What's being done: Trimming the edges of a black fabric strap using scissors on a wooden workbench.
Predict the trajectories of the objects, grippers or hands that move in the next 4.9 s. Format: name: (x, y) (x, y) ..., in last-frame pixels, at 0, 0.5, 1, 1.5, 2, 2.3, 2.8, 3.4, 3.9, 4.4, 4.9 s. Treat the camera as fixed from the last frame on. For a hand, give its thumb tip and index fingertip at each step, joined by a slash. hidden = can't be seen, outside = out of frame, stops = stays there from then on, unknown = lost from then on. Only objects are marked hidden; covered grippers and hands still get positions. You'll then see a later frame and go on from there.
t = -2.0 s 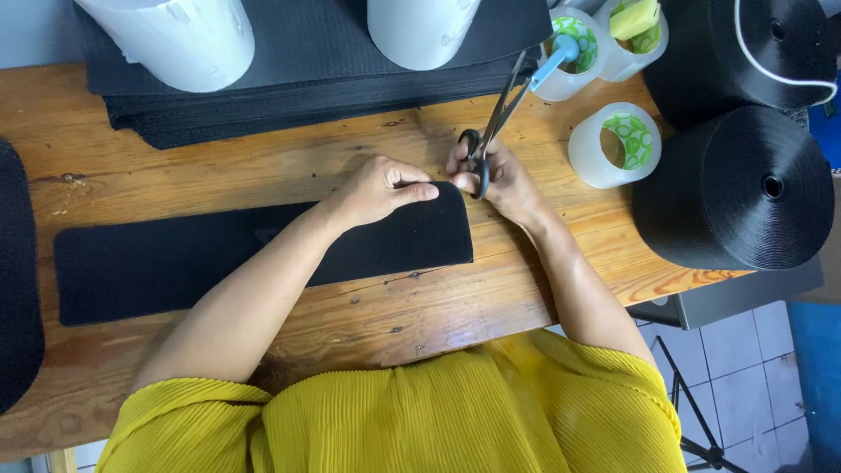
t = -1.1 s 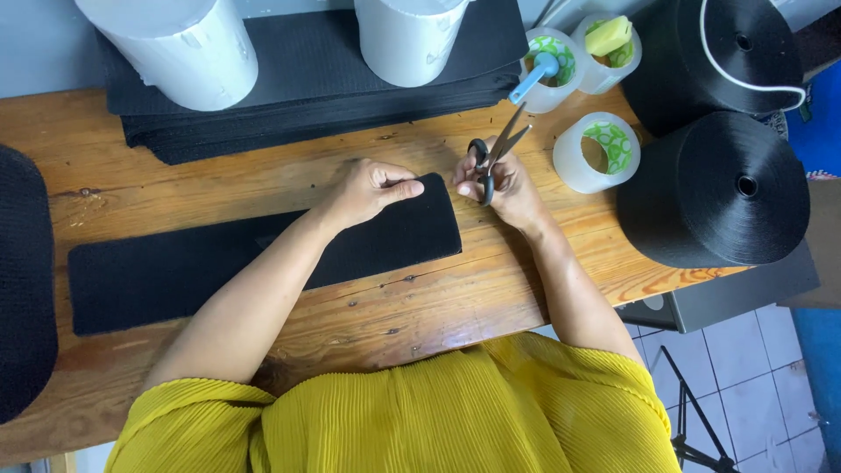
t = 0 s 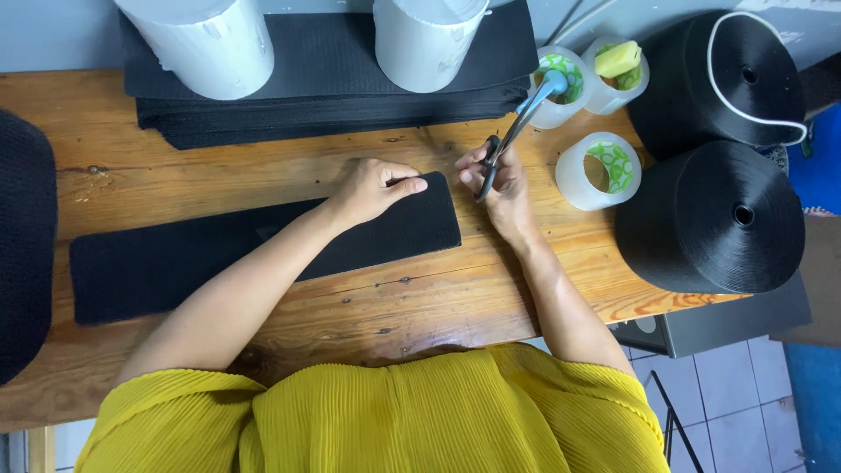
black fabric strap: (252, 240) (293, 275) (294, 286) (290, 284) (289, 286) (288, 286) (298, 294) stops
black-handled scissors: (503, 145) (482, 159) (462, 170) (468, 164) (470, 166) (453, 172) (459, 205) (454, 210) stops
left hand: (422, 181)/(417, 192) (388, 152)/(388, 156) (369, 154)/(371, 159) (365, 154)/(365, 163) (377, 159)/(377, 166) (385, 183)/(382, 181) (394, 206)/(391, 206) stops
right hand: (461, 171)/(478, 155) (445, 183)/(466, 165) (424, 194)/(449, 176) (434, 189)/(457, 173) (441, 184)/(460, 171) (442, 211)/(455, 192) (468, 235)/(480, 216) stops

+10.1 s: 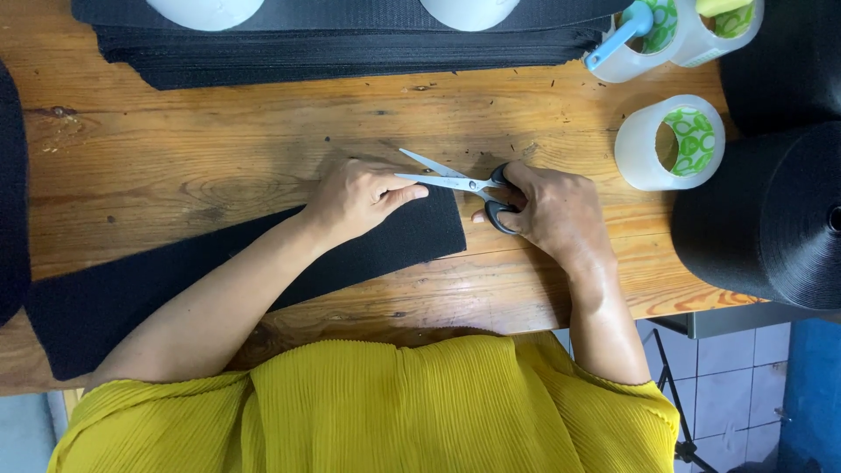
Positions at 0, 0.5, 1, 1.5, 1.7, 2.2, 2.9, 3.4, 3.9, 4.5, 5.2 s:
black-handled scissors: (472, 184) (471, 184) (484, 171) (510, 149) (488, 158) (477, 192) stops
left hand: (425, 188)/(414, 189) (425, 186)/(415, 189) (422, 190)/(421, 181) (420, 178)/(410, 187) (418, 181)/(408, 185) (420, 187)/(421, 183) (420, 193)/(422, 186) (418, 195)/(428, 187) (422, 196)/(428, 189) (425, 197)/(433, 187) (422, 198)/(422, 194)
right hand: (493, 218)/(515, 195) (492, 218)/(515, 196) (477, 205)/(508, 194) (480, 191)/(493, 171) (474, 208)/(489, 180) (494, 227)/(510, 204) (500, 223)/(501, 201) (499, 220)/(506, 201) (506, 222)/(512, 202) (501, 221)/(519, 201) (505, 221)/(516, 197)

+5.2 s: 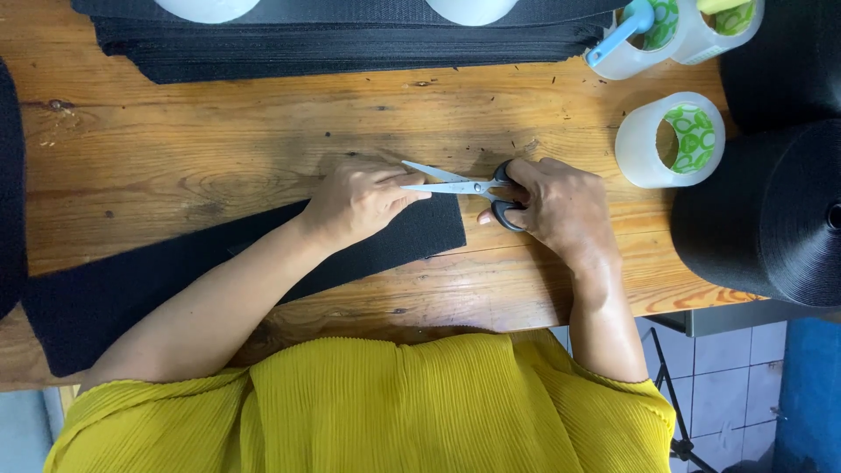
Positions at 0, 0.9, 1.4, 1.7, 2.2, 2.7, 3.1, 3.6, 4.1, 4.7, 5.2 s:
black fabric strap: (309, 285) (308, 285) (300, 279) (296, 276) (298, 272) (299, 277) (293, 270) (292, 256) (276, 254) (290, 266) (287, 259)
black-handled scissors: (477, 185) (498, 159) (514, 151) (490, 159) (472, 157) (468, 174) (506, 142) (477, 151) (471, 135) (451, 135) (444, 144)
left hand: (423, 193)/(423, 189) (423, 188)/(425, 182) (420, 179)/(410, 184) (419, 174)/(417, 186) (417, 173)/(419, 179) (422, 168)/(424, 176) (413, 153)/(415, 157) (397, 115)/(399, 119) (367, 108)/(371, 123) (402, 123)/(430, 89) (422, 165)/(419, 135)
right hand: (505, 217)/(517, 193) (487, 200)/(513, 181) (479, 195)/(492, 167) (466, 211)/(455, 159) (456, 207)/(445, 154) (450, 218)/(454, 167) (465, 177)/(476, 152) (448, 182)/(459, 169) (433, 165)/(442, 152) stops

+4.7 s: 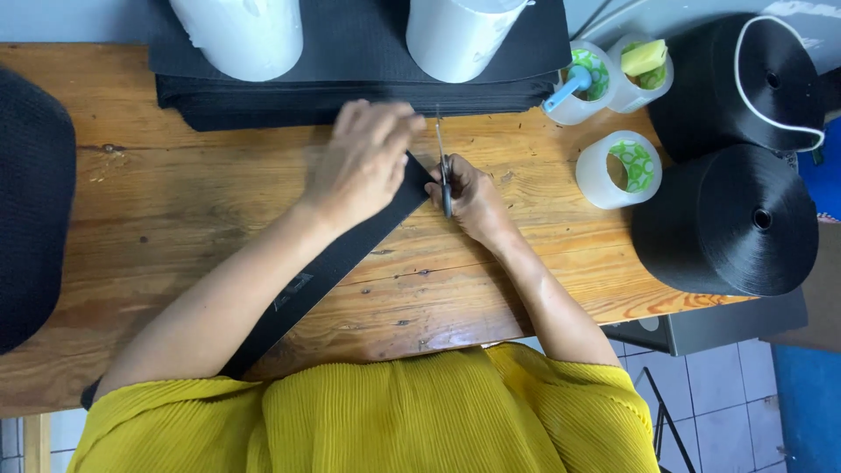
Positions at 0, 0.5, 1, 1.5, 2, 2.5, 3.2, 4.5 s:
black-handled scissors: (443, 167) (438, 174) (492, 150) (458, 167) (456, 167) (459, 160) (459, 158) (466, 209)
left hand: (405, 154)/(428, 124) (421, 188)/(418, 165) (418, 184)/(413, 165) (417, 184)/(414, 164) (422, 177)/(419, 168) (423, 180)/(425, 171) (424, 177)/(422, 171) (420, 167)/(421, 165)
right hand: (424, 190)/(434, 181) (424, 190)/(436, 184) (450, 175)/(459, 163) (429, 188)/(440, 183) (432, 191)/(440, 182) (429, 187)/(430, 185) (430, 186)/(432, 183) (446, 235)/(456, 231)

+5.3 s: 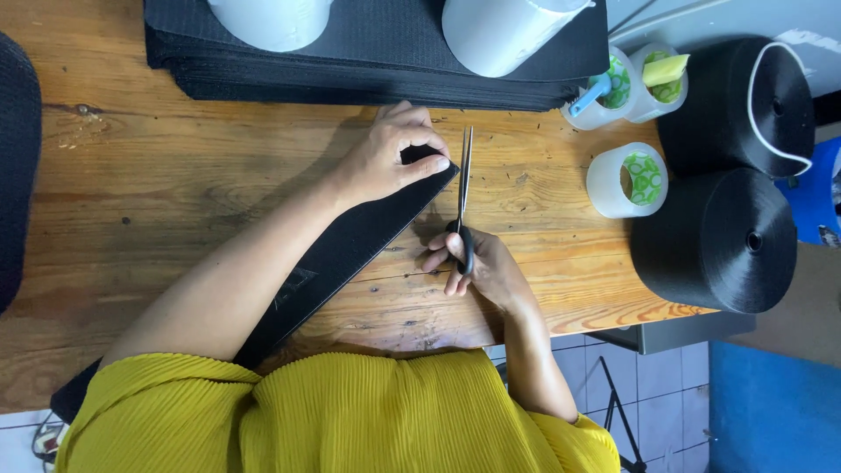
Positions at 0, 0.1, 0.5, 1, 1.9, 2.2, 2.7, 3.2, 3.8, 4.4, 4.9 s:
right hand: (446, 233)/(432, 246) (442, 236)/(437, 244) (432, 242)/(440, 247) (430, 239)/(440, 246) (432, 240)/(439, 246) (428, 236)/(437, 246) (432, 238)/(443, 250) (428, 238)/(437, 251) (440, 240)/(440, 253) (438, 241)/(437, 251) (432, 241)/(440, 251)

